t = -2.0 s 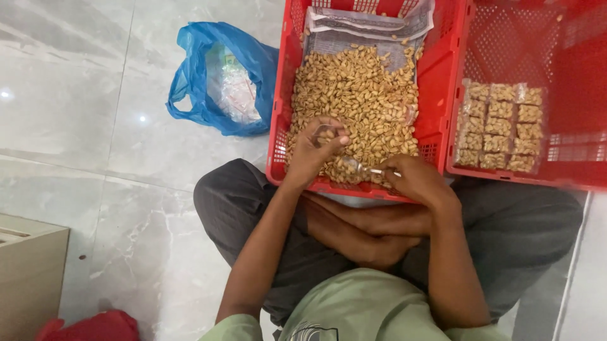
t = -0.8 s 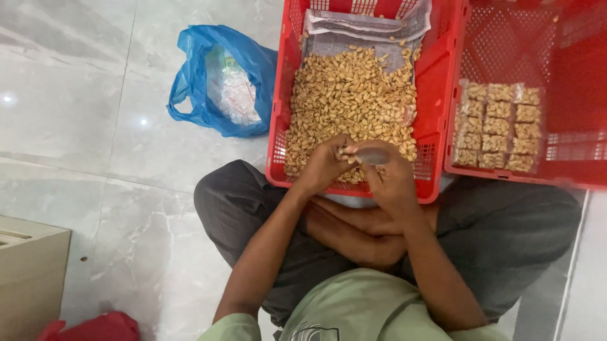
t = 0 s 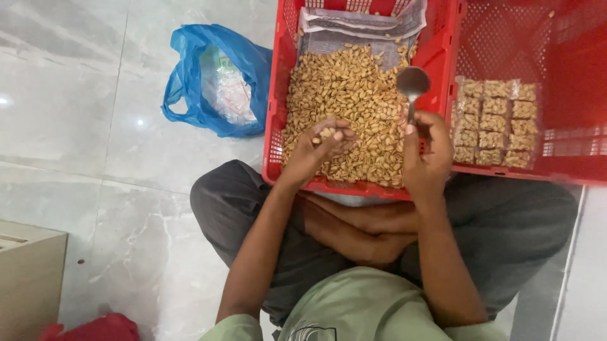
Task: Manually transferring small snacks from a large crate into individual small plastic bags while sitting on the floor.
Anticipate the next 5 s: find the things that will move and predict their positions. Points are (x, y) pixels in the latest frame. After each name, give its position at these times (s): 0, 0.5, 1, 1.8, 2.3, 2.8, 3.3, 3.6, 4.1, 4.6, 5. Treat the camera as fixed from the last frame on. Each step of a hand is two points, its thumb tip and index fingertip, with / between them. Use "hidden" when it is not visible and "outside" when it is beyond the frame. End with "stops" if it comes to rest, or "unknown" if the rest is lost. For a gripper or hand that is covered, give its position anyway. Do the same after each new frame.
metal spoon: (412, 99) (363, 130) stops
small clear snack packet: (330, 138) (342, 144) (348, 151) (348, 148) (350, 148) stops
left hand: (343, 135)/(345, 124) (340, 133)/(357, 127) (354, 151)/(355, 137) (355, 150)/(348, 135) (354, 152)/(350, 136) (353, 153)/(351, 141) (353, 145)/(350, 145) (349, 143)/(346, 141) (352, 149)/(348, 143) (348, 146)/(347, 140) (345, 143)/(343, 139)
right hand: (408, 126)/(406, 115) (364, 153)/(359, 140) (347, 160)/(354, 148) (355, 156)/(356, 143) (359, 150)/(360, 139) (354, 151)/(356, 142) (354, 150)/(356, 146) (360, 143)/(356, 145) (353, 149)/(356, 143) (358, 147)/(357, 142) (366, 141)/(362, 138)

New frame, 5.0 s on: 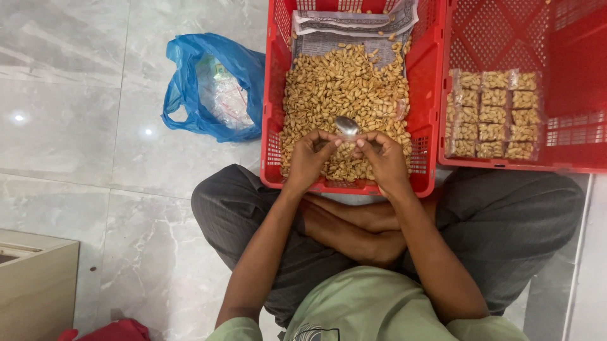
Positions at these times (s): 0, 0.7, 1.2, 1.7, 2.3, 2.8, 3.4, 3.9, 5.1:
left hand: (339, 144)/(336, 140) (342, 145)/(341, 141) (345, 148)/(344, 142) (336, 143)/(337, 141) (337, 140)/(337, 137) (348, 152)/(339, 140) stops
right hand: (359, 141)/(356, 138) (355, 145)/(353, 142) (349, 149)/(348, 145) (349, 148)/(350, 147) (338, 159)/(343, 145) (351, 143)/(349, 137) (349, 150)/(355, 127) (347, 149)/(348, 140) (349, 150)/(353, 133)

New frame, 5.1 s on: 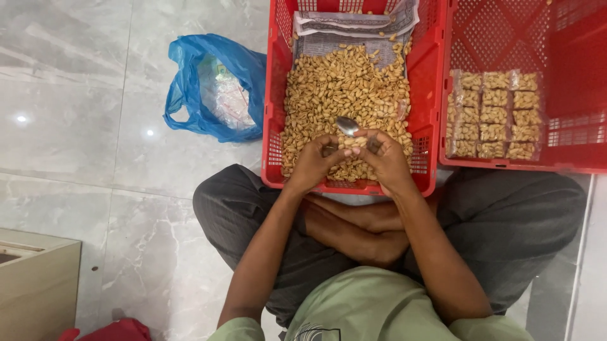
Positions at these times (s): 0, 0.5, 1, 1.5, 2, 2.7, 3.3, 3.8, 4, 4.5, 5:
left hand: (350, 154)/(345, 144) (351, 153)/(347, 149) (346, 148)/(343, 145) (338, 141)/(343, 127) (346, 151)/(342, 147) (337, 152)/(346, 142) (347, 151)/(344, 142) (350, 156)/(345, 145) (352, 154)/(348, 143) (347, 147)/(349, 122) (353, 157)/(345, 147)
right hand: (350, 150)/(355, 133) (348, 148)/(350, 143) (348, 149)/(349, 137) (354, 149)/(365, 118) (353, 146)/(355, 145) (361, 138)/(356, 128) (354, 146)/(356, 144) (352, 145)/(353, 144) (353, 145)/(355, 143) (355, 145)/(360, 121) (351, 148)/(351, 138)

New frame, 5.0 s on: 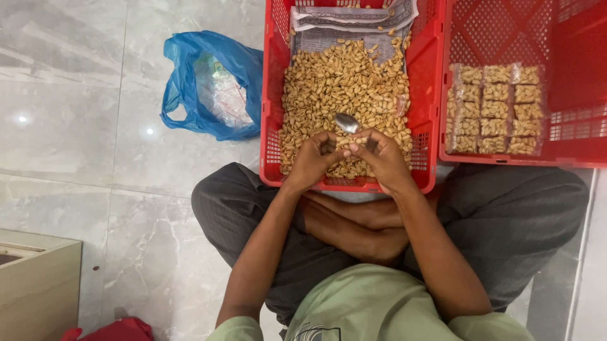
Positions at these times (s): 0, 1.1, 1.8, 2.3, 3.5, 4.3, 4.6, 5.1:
left hand: (352, 155)/(343, 145) (340, 137)/(341, 120) (347, 144)/(342, 142) (347, 147)/(344, 133) (348, 148)/(344, 142) (345, 146)/(341, 135) (348, 148)/(341, 140) (345, 148)/(338, 141)
right hand: (349, 146)/(349, 136) (353, 146)/(362, 115) (351, 141)/(350, 137) (370, 130)/(355, 126) (351, 145)/(352, 140) (348, 150)/(351, 129) (350, 144)/(350, 137) (348, 148)/(352, 139)

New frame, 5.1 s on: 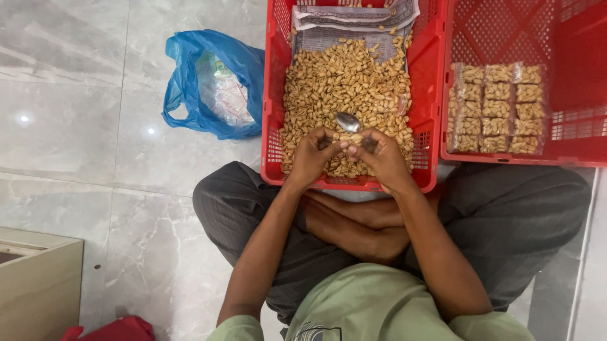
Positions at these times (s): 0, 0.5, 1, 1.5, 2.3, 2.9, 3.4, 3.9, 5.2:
left hand: (345, 147)/(338, 140) (336, 137)/(340, 113) (348, 150)/(340, 140) (344, 145)/(341, 144) (346, 146)/(341, 141) (346, 144)/(342, 143) (332, 141)/(340, 123) (347, 151)/(339, 139) (344, 148)/(341, 139)
right hand: (348, 147)/(352, 137) (356, 142)/(362, 114) (350, 143)/(355, 143) (352, 141)/(354, 142) (351, 145)/(351, 138) (353, 141)/(349, 137) (356, 144)/(359, 120) (349, 144)/(353, 147) (349, 148)/(348, 142)

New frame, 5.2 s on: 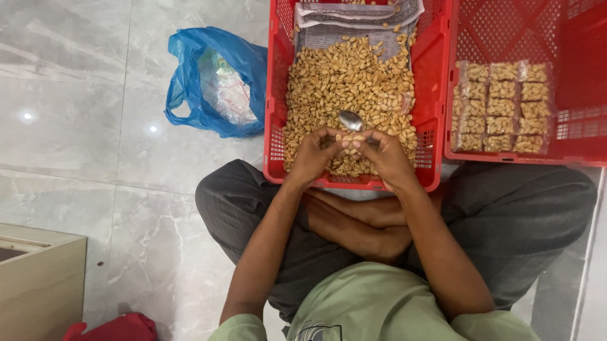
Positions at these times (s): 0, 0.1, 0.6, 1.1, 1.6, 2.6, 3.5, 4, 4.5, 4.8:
left hand: (349, 145)/(346, 136) (349, 146)/(345, 136) (351, 147)/(346, 135) (339, 132)/(343, 120) (352, 144)/(347, 133) (349, 148)/(344, 134) (341, 140)/(344, 128) (341, 138)/(342, 130) (337, 147)/(350, 106) (340, 141)/(343, 133)
right hand: (353, 145)/(353, 139) (353, 145)/(354, 140) (347, 150)/(352, 143) (361, 142)/(364, 121) (356, 140)/(357, 132) (358, 138)/(360, 133) (358, 141)/(361, 125) (357, 143)/(357, 130) (366, 133)/(368, 111) (360, 139)/(361, 125)

